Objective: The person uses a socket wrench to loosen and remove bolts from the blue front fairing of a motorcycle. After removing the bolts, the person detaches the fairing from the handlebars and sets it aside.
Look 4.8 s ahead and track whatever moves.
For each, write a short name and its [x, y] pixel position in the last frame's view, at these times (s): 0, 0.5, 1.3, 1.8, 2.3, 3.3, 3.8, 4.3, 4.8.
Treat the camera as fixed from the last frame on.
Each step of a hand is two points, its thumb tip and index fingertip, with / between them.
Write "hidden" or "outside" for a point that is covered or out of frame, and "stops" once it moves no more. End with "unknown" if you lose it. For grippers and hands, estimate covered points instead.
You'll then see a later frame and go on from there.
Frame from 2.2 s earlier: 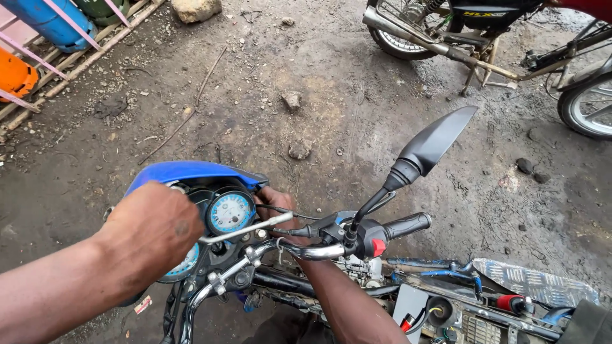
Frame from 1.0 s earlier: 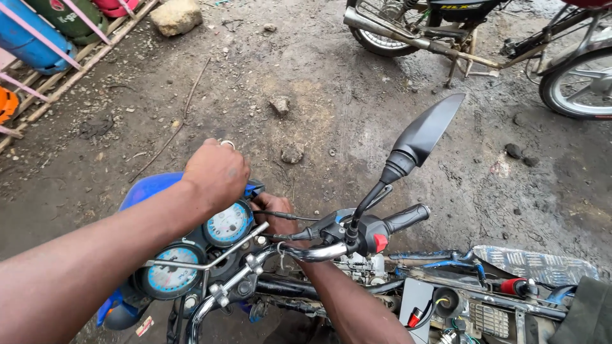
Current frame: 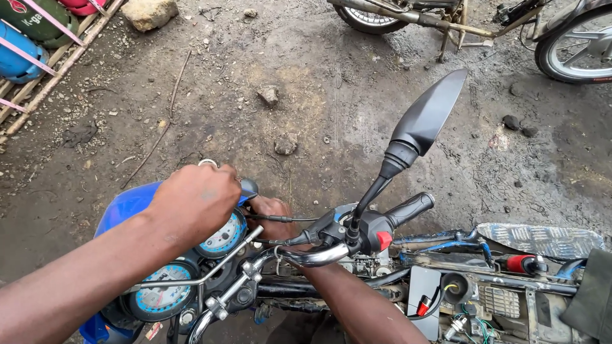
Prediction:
blue plastic motorcycle fairing: [131, 204] [132, 205] [134, 199] [133, 202] [136, 204] [133, 208] [130, 208] [122, 217] [104, 226]

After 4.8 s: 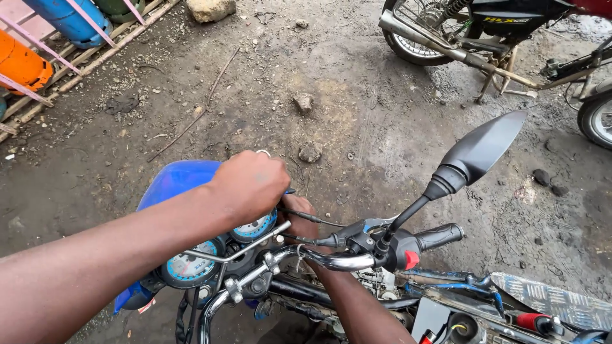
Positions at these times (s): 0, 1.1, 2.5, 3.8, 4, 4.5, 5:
left hand: [278, 179]/[270, 184] [277, 179]/[270, 183] [274, 182]/[267, 188] [262, 189]/[263, 195] [263, 190]/[262, 195] [273, 180]/[268, 186] [273, 181]/[268, 187]

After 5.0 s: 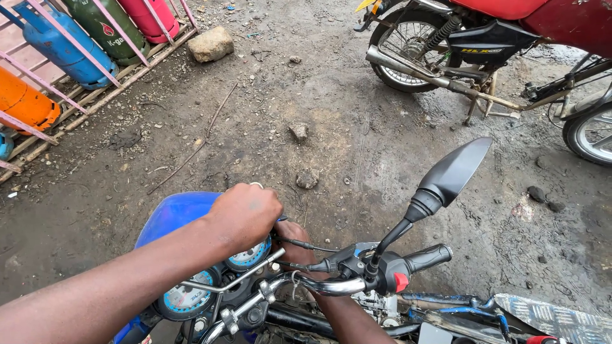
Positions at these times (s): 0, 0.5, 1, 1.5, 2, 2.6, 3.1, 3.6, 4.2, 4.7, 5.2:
blue plastic motorcycle fairing: [177, 214] [178, 213] [179, 212] [180, 212] [178, 211] [178, 211] [179, 212] [178, 213] [180, 206] [176, 204] [157, 212]
left hand: [269, 208]/[264, 214] [273, 209]/[264, 214] [267, 207]/[264, 213] [266, 207]/[264, 213] [269, 207]/[264, 212] [269, 208]/[264, 217] [268, 209]/[263, 217] [260, 206]/[258, 211] [254, 193]/[251, 198] [247, 197]/[246, 200] [219, 197]/[214, 195]
right hand: [272, 237]/[273, 234] [271, 240]/[271, 236] [272, 239]/[276, 233] [272, 237]/[274, 236] [274, 237]/[273, 233] [275, 239]/[271, 233] [274, 238]/[270, 233] [278, 226]/[276, 227] [264, 226]/[269, 224] [272, 229]/[271, 228] [274, 228]/[269, 223]

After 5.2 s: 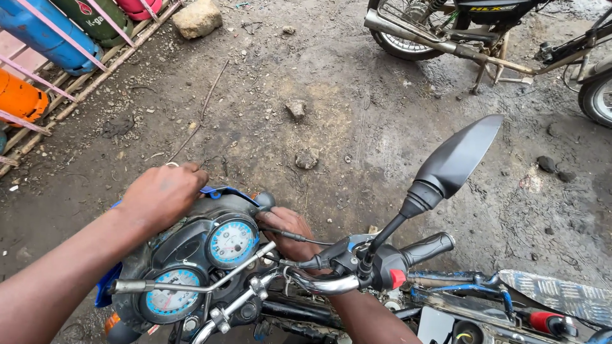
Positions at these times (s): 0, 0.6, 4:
blue plastic motorcycle fairing: [129, 215] [122, 218] outside
left hand: [197, 195]/[193, 192] [149, 172]/[142, 180] outside
right hand: [261, 223]/[255, 217] [256, 219]/[254, 214] outside

